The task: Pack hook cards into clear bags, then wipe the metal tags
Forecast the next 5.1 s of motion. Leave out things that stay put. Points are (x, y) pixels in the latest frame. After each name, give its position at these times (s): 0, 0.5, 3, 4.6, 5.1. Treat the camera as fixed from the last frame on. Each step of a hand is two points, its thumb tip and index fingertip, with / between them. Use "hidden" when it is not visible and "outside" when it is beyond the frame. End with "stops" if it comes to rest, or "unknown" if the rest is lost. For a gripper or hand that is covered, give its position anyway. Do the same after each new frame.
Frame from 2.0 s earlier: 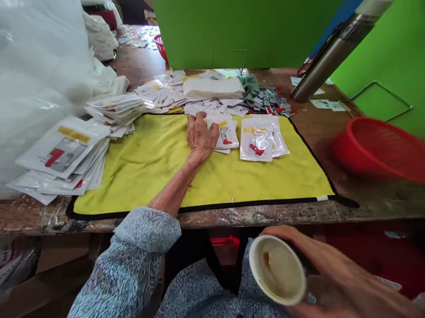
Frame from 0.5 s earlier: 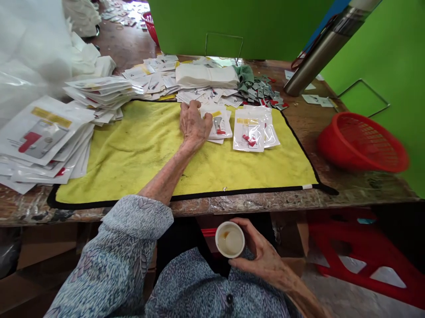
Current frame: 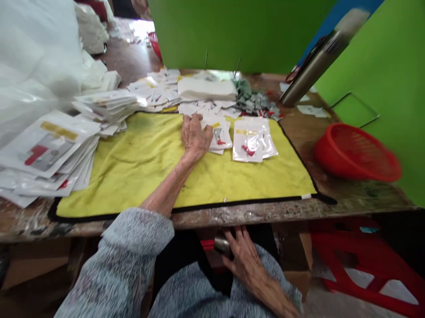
steel thermos cup lid with white lining: (223, 245) (373, 161) outside stops
small stack of bagged hook cards: (251, 140) (251, 140) (251, 140) (245, 142) (224, 133)
left hand: (205, 128)/(202, 120) (205, 124)/(199, 120) (194, 126)/(199, 123) (236, 157)/(234, 143) unknown
right hand: (227, 256)/(219, 230) (360, 175)/(313, 159) (235, 196)/(217, 187) (245, 135)/(253, 133) (225, 123)/(231, 121)

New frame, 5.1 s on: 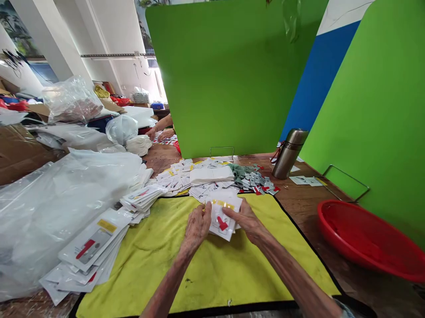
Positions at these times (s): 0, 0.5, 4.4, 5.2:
bundle of clear plastic bags: hidden hidden (305, 205) (340, 172)

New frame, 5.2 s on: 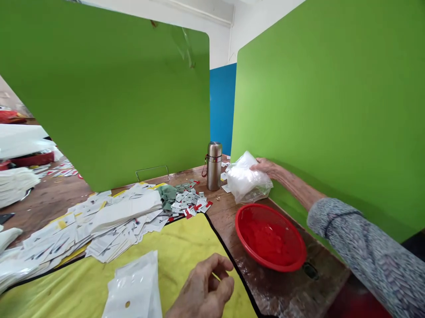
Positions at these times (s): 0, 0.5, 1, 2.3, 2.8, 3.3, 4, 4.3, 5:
bundle of clear plastic bags: (248, 179) (241, 188) (243, 185) (241, 184) (243, 189) stops
single clear zip bag: hidden hidden hidden (252, 187) (192, 260) outside hidden hidden hidden
left hand: (233, 284)/(232, 279) (226, 199)/(230, 199) (239, 196)/(239, 189) (238, 197)/(241, 189) unknown
right hand: (248, 168)/(249, 166) (256, 187)/(255, 191) (262, 194)/(249, 192) (262, 172)/(262, 179) unknown

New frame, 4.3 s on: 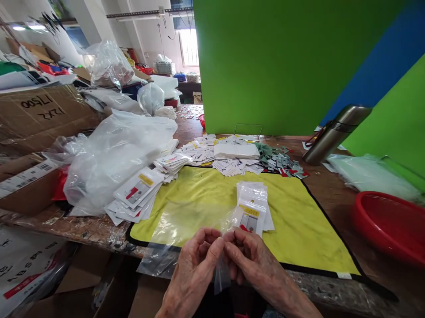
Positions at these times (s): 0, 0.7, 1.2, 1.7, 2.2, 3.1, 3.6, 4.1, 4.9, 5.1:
single clear zip bag: (189, 237) (188, 246) (181, 248) (184, 244) (182, 244) (182, 240) (196, 232) (208, 206) (208, 208) (198, 203)
left hand: (227, 238)/(228, 241) (219, 244)/(226, 248) (217, 240)/(220, 237) (210, 235)/(222, 242) (209, 237)/(221, 242) (215, 246)/(216, 250) (209, 237)/(208, 244) (198, 228)/(213, 229) (187, 212)/(182, 197) (170, 209)/(167, 199)
right hand: (218, 241)/(223, 255) (212, 253)/(220, 266) (214, 244)/(219, 259) (208, 248)/(218, 262) (207, 248)/(216, 261) (217, 244)/(212, 258) (225, 232)/(224, 236) (236, 220)/(228, 194) (233, 214)/(231, 214) (237, 213)/(234, 216)

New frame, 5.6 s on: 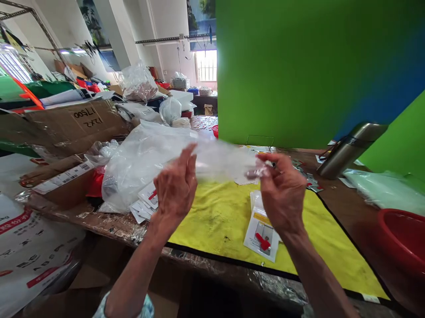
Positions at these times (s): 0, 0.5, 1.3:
single clear zip bag: (224, 162) (219, 197) (219, 194)
left hand: (191, 155)/(191, 142) (207, 213)/(207, 210) (202, 211)/(211, 202)
right hand: (261, 162)/(257, 156) (241, 216)/(236, 208) (218, 206)/(212, 200)

